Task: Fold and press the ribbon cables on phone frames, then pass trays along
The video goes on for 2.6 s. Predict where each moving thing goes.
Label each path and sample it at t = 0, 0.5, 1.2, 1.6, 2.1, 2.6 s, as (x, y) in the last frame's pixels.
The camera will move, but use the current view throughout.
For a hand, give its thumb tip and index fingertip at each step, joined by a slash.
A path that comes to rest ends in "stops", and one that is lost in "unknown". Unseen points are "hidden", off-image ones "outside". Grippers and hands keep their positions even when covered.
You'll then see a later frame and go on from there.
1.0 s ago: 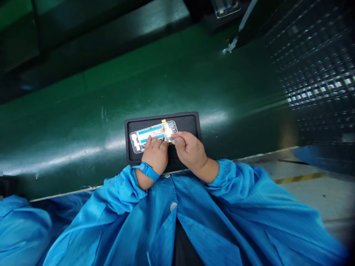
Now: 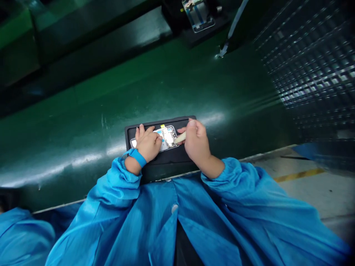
cream plastic pressing stick: (181, 137) (171, 130) (167, 131) (165, 132) (163, 134) (170, 130)
right hand: (189, 120)/(184, 120) (176, 120)/(174, 114) (173, 127)/(171, 120) (162, 130)/(158, 128) (166, 127)/(162, 124) (176, 120)/(174, 115)

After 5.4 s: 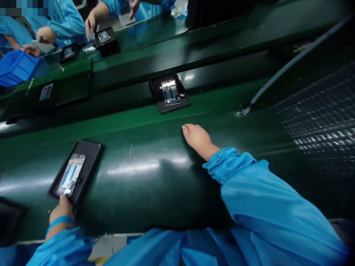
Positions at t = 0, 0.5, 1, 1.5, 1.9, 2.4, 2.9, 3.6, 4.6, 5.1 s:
cream plastic pressing stick: hidden hidden hidden hidden hidden hidden (208, 215) (209, 190) (205, 192) (200, 185)
black tray with phone frame: (170, 92) (166, 96) (181, 183) (178, 187) (174, 186) stops
right hand: (183, 127)/(182, 129) (178, 113)/(181, 115) (178, 228)/(171, 218) (176, 200)/(168, 188) (189, 217)/(183, 204) (192, 205)/(187, 205) (190, 193)/(189, 195) (219, 182)/(214, 171) (209, 189)/(201, 185) (207, 175)/(199, 169)

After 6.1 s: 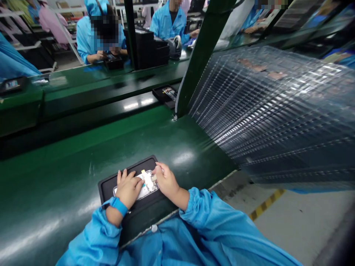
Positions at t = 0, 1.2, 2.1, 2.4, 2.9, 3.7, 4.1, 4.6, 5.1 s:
left hand: (142, 179)/(142, 180) (144, 184)/(145, 180) (139, 185)/(143, 177) (138, 179)/(142, 178) (139, 178)/(140, 181) (134, 169)/(135, 170) (125, 204)/(125, 198) (111, 203)/(103, 201) (112, 200)/(112, 196)
right hand: (156, 166)/(154, 162) (155, 168)/(152, 163) (133, 177)/(135, 179) (153, 158)/(150, 157) (153, 159)/(150, 156) (156, 154)/(152, 153) (163, 169)/(163, 167) (160, 172)/(160, 166) (161, 169)/(160, 165)

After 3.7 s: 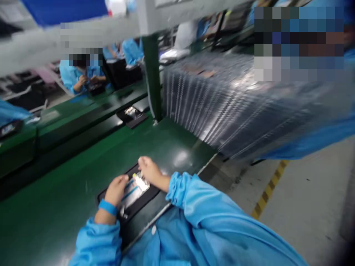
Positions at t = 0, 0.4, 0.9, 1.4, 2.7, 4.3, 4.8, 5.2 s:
black tray with phone frame: (129, 192) (135, 190) (135, 192) (134, 192) hidden (24, 252) stops
black tray with phone frame: (131, 116) (131, 116) (131, 116) (131, 116) (131, 116) hidden (114, 205) (114, 205)
left hand: (126, 176)/(129, 178) (124, 211)/(124, 207) (111, 214)/(105, 215) (112, 211)/(113, 208) unknown
right hand: (142, 158)/(140, 159) (153, 171)/(154, 169) (151, 173)/(151, 169) (151, 171)/(151, 168) (146, 154)/(147, 154) (133, 216)/(133, 214) (125, 195)/(125, 191) (132, 198)/(134, 205)

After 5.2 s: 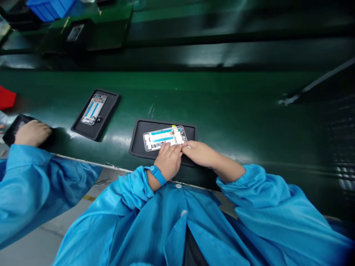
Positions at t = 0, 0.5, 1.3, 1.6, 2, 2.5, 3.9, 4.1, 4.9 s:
cream plastic pressing stick: hidden (196, 157) (190, 141) (189, 140) (188, 141) (190, 140) hidden (194, 141) (186, 132)
left hand: (179, 153)/(181, 146) (178, 146)/(178, 146) (178, 145)/(178, 146) (178, 145)/(178, 145) (177, 145)/(177, 146) (176, 145)/(177, 147) (176, 138)/(175, 131) (178, 138)/(179, 134) (171, 136)/(172, 134)
right hand: (182, 148)/(179, 153) (186, 135)/(184, 139) (199, 136)/(197, 130) (197, 137)/(194, 132) (195, 136)/(192, 133) (198, 136)/(196, 131) unknown

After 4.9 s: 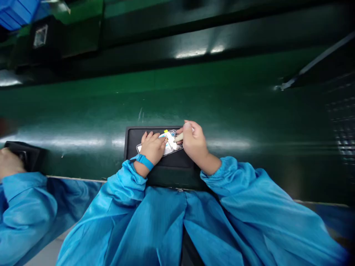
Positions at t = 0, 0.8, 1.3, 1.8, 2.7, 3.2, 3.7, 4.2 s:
cream plastic pressing stick: (179, 137) (173, 135) (172, 135) (171, 134) (173, 134) (205, 137) (206, 153) (199, 155)
black tray with phone frame: (160, 147) (160, 147) (160, 147) (160, 147) (160, 147) (163, 155) (144, 154) (74, 136)
left hand: (165, 141)/(165, 138) (165, 142)/(165, 139) (164, 144)/(165, 138) (162, 140)/(164, 138) (163, 137)/(164, 136) (125, 153)/(126, 154) (125, 149)/(130, 152) (75, 151)/(84, 154)
right hand: (184, 123)/(181, 122) (177, 129)/(175, 123) (160, 135)/(158, 135) (179, 119)/(177, 119) (178, 121)/(178, 120) (205, 124)/(205, 124) (196, 139)/(197, 139) (190, 141)/(192, 139)

